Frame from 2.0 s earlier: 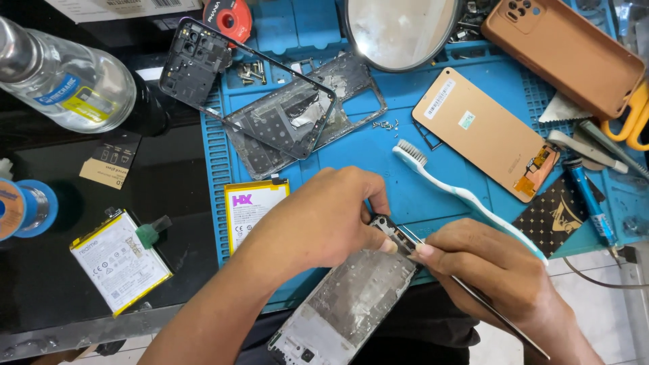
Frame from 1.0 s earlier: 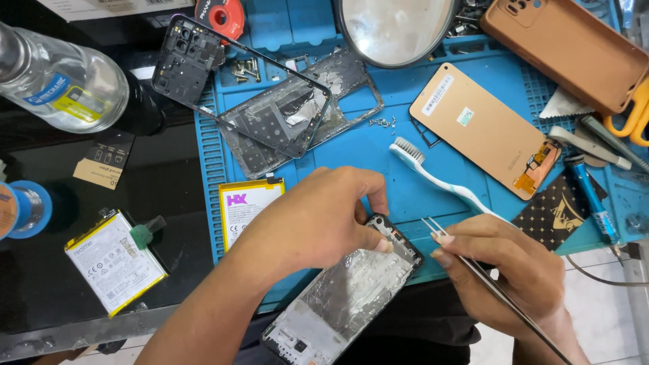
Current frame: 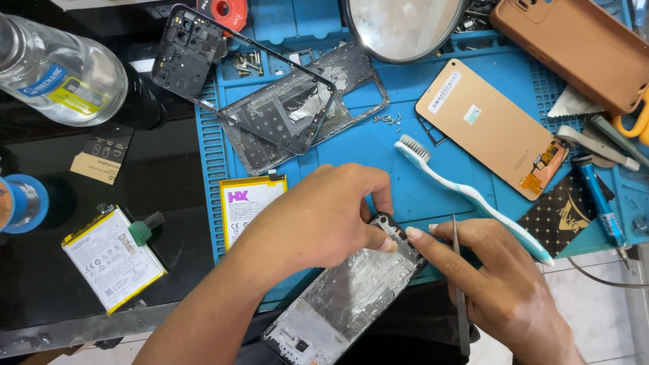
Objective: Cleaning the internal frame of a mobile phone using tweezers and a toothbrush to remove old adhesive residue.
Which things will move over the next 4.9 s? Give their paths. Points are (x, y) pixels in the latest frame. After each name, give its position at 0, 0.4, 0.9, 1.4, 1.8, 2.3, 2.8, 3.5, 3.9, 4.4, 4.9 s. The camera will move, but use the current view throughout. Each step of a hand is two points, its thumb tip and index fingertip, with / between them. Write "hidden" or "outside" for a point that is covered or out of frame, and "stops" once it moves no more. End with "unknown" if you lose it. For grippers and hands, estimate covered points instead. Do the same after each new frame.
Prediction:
long metal tweezers: (460, 285) (462, 285) (458, 289) (443, 293) (448, 296) (444, 295) (444, 295) (516, 300) (490, 302) (489, 286) (515, 296)
left hand: (392, 246)/(383, 222) (394, 247)/(385, 224) (393, 246)/(383, 224) (391, 246)/(382, 223) (390, 247)/(381, 222) (391, 246)/(380, 224) (393, 248)/(380, 224) (392, 252)/(386, 228) (395, 252)/(387, 227) (396, 250)/(387, 226) (423, 254)/(413, 221)
right hand: (448, 258)/(419, 233) (450, 249)/(420, 229) (444, 253)/(416, 232) (436, 260)/(414, 232) (434, 255)/(416, 227) (431, 257)/(407, 226) (436, 255)/(409, 226) (459, 254)/(467, 228) (424, 259)/(444, 252) (437, 252)/(440, 237) (461, 269)/(473, 222)

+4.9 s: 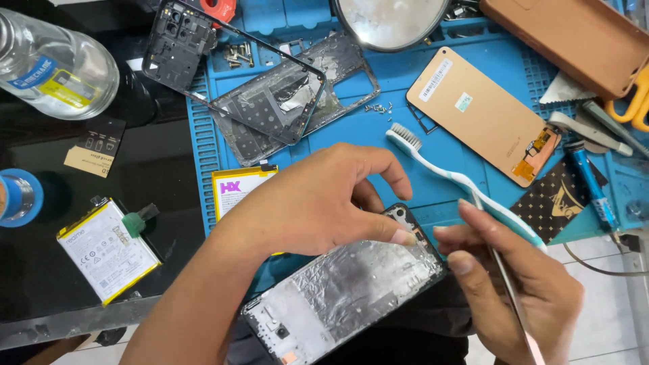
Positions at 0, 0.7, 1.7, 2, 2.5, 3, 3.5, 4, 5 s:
phone body with exposed grey metal midframe: (345, 288) (363, 278) (301, 231) (301, 227) (300, 230) (301, 230) (301, 231) (304, 235) (306, 238)
long metal tweezers: (508, 281) (547, 290) (531, 289) (505, 287) (491, 271) (484, 285) (478, 293) (474, 294) (455, 285)
left hand: (415, 240)/(405, 208) (328, 149)/(345, 143) (324, 224)/(309, 173) (324, 218)/(301, 176) (333, 218)/(301, 177) (337, 220)/(307, 180) (339, 221)/(310, 183) (343, 224)/(317, 186) (345, 222)/(332, 192)
right hand: (454, 255)/(466, 209) (467, 255)/(469, 206) (470, 264)/(462, 237) (432, 265)/(449, 270) (420, 249)/(443, 251) (412, 253)/(438, 261) (411, 259)/(438, 274) (407, 254)/(435, 272) (408, 254)/(437, 280)

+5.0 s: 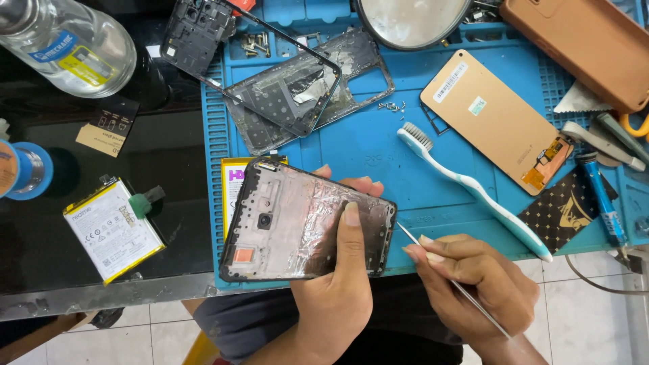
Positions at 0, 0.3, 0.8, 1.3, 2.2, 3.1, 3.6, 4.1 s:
phone body with exposed grey metal midframe: (308, 223) (309, 224) (309, 226) (313, 232) (317, 246) stops
long metal tweezers: (454, 282) (457, 288) (461, 289) (461, 295) (450, 295) stops
left hand: (348, 209)/(337, 179) (350, 211)/(350, 185) (350, 211)/(369, 197) (353, 212)/(362, 195) (354, 217)/(338, 184) (357, 222)/(328, 184) stops

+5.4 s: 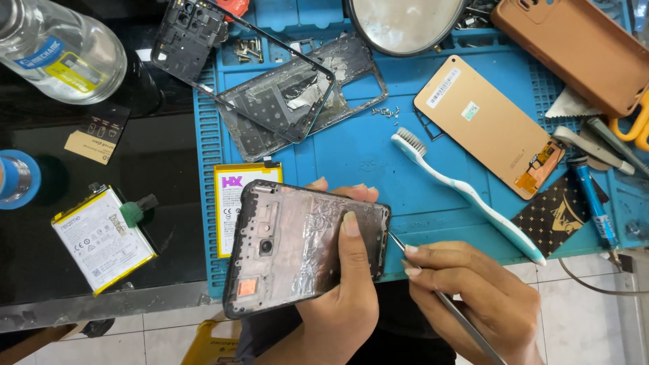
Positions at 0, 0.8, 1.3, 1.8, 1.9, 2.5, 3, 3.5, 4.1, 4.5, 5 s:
phone body with exposed grey metal midframe: (307, 244) (312, 249) (312, 249) (308, 245) (308, 245) (308, 245) (310, 249) (309, 248) (306, 238) (317, 252) (327, 263)
long metal tweezers: (449, 305) (431, 298) (433, 300) (445, 294) (445, 294) (440, 297) (438, 301) (437, 301) (438, 295) (448, 311) (434, 311)
left hand: (350, 221)/(334, 192) (354, 222)/(330, 186) (353, 223)/(332, 188) (349, 219)/(338, 190) (348, 219)/(336, 194) (349, 221)/(333, 190) (353, 224)/(325, 189) (351, 222)/(326, 188) (345, 220)/(321, 185) (358, 230)/(336, 192) (362, 231)/(358, 208)
right hand: (403, 281)/(414, 279) (393, 265)/(401, 262) (396, 263)/(404, 267) (399, 253)/(409, 260) (398, 253)/(407, 257) (399, 259)/(410, 270) (398, 258)/(409, 274) (397, 259)/(410, 275) (397, 248)/(410, 264) (398, 267)/(412, 279) (397, 266)/(406, 279)

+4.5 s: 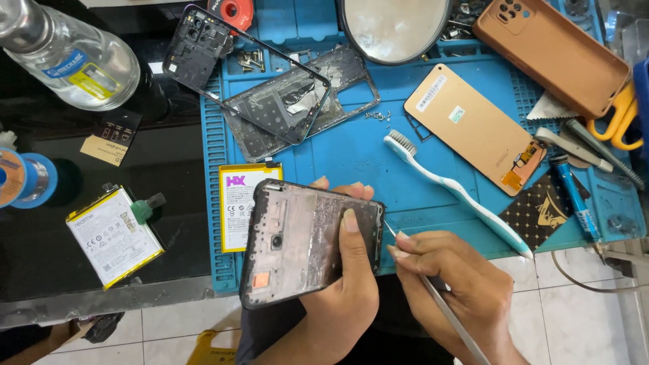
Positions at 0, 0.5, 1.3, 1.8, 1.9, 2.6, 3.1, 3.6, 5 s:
phone body with exposed grey metal midframe: (313, 240) (322, 249) (319, 248) (319, 249) (315, 246) (313, 245) (313, 244) (316, 241) (294, 218)
long metal tweezers: (437, 296) (424, 295) (425, 295) (427, 291) (429, 290) (440, 297) (436, 295) (442, 298) (476, 228)
left hand: (351, 219)/(330, 185) (355, 219)/(351, 199) (351, 220)/(338, 193) (353, 220)/(346, 196) (349, 218)/(339, 193) (349, 221)/(326, 185) (348, 220)/(329, 185) (350, 220)/(349, 197) (321, 206)/(300, 170)
right hand: (390, 257)/(403, 267) (389, 255)/(397, 267) (390, 249)/(399, 262) (391, 245)/(401, 255) (391, 247)/(400, 256) (390, 256)/(402, 264) (389, 255)/(400, 264) (393, 255)/(402, 263) (453, 198)/(456, 179)

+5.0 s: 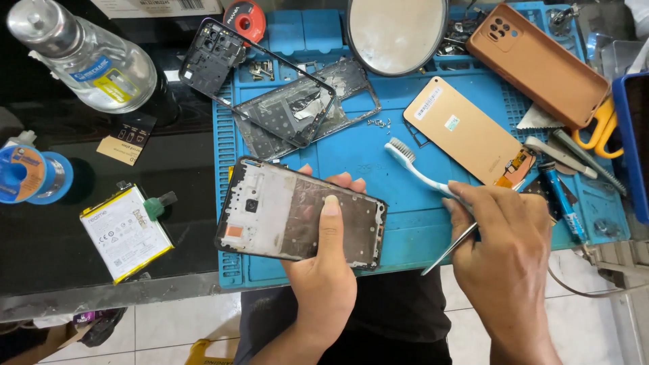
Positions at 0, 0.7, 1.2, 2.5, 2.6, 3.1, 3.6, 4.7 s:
long metal tweezers: (472, 229) (486, 292) (475, 290) (511, 300) (509, 299) (470, 249) (443, 261) (438, 246)
white and teal toothbrush: (451, 192) (447, 242) (446, 238) (469, 252) (471, 246) (458, 190) stops
left hand: (327, 204)/(307, 172) (332, 204)/(308, 171) (330, 203)/(307, 173) (331, 202)/(307, 171) (329, 202)/(307, 171) (324, 205)/(297, 173) (322, 207)/(295, 173) (314, 206)/(292, 174)
right hand: (450, 201)/(452, 182) (451, 252)/(456, 236) (449, 248)/(450, 228) (472, 265)/(471, 241) (471, 258)/(476, 234) (451, 225)/(436, 200) (423, 250)/(396, 213) (402, 217)/(407, 219)

